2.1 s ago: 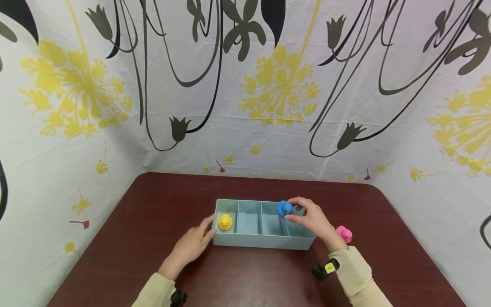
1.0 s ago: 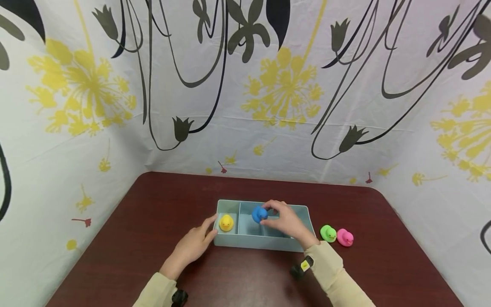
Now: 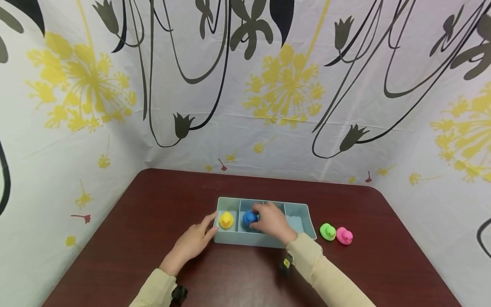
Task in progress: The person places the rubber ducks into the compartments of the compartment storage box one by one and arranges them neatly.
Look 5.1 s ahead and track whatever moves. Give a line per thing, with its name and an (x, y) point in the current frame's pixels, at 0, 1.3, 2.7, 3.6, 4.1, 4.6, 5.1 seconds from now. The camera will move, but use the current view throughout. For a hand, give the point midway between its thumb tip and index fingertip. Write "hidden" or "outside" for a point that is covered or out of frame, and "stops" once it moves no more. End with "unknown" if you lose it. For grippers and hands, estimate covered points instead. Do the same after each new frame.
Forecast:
right hand: (254, 221) (255, 220) (270, 214) (289, 211) (305, 212) (318, 213) (331, 217)

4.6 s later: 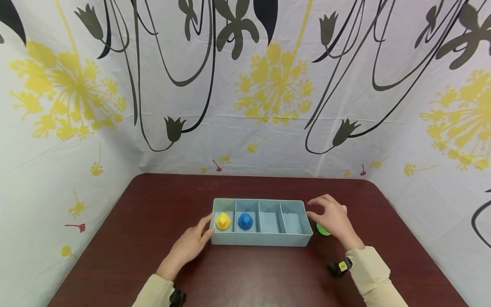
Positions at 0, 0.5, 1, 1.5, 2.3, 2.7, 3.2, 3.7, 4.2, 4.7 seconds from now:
right hand: (313, 209) (326, 212) (337, 216) (342, 223) (345, 231) (346, 231) (346, 233) (347, 232) (347, 227) (344, 223)

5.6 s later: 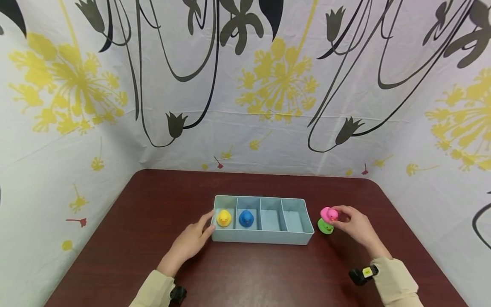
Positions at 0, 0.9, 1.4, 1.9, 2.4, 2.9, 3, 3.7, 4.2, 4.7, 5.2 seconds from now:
pink rubber duck: (329, 214) (318, 212) (312, 211) (303, 208) (294, 206) (284, 207) (283, 208) (277, 210) (273, 213) (270, 217) (269, 218)
right hand: (335, 216) (325, 214) (317, 213) (309, 211) (300, 209) (290, 210) (288, 210) (282, 213) (277, 215) (274, 219) (275, 220)

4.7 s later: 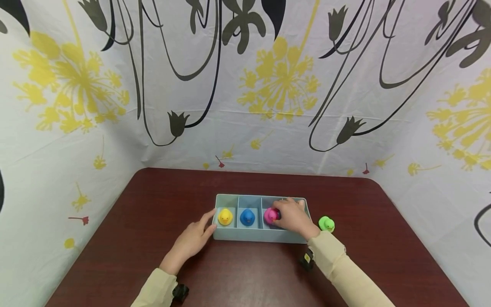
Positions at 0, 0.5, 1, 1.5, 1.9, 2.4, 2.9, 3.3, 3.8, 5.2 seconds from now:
right hand: (276, 218) (277, 219) (277, 219) (275, 219) (276, 216) (280, 215) (286, 209) (292, 208) (301, 209) (325, 218)

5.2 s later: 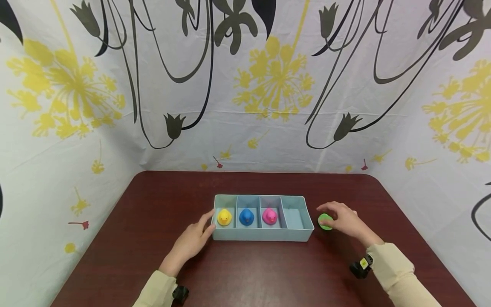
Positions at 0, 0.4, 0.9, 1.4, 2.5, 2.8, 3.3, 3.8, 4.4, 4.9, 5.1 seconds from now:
green rubber duck: (325, 222) (325, 222) (326, 221) (326, 221) (326, 221) (326, 221) (323, 216) (320, 206) (305, 204) (297, 209) (295, 212)
right hand: (323, 216) (324, 219) (324, 221) (326, 221) (332, 221) (331, 221) (329, 216) (326, 208) (311, 206) (302, 212) (300, 214)

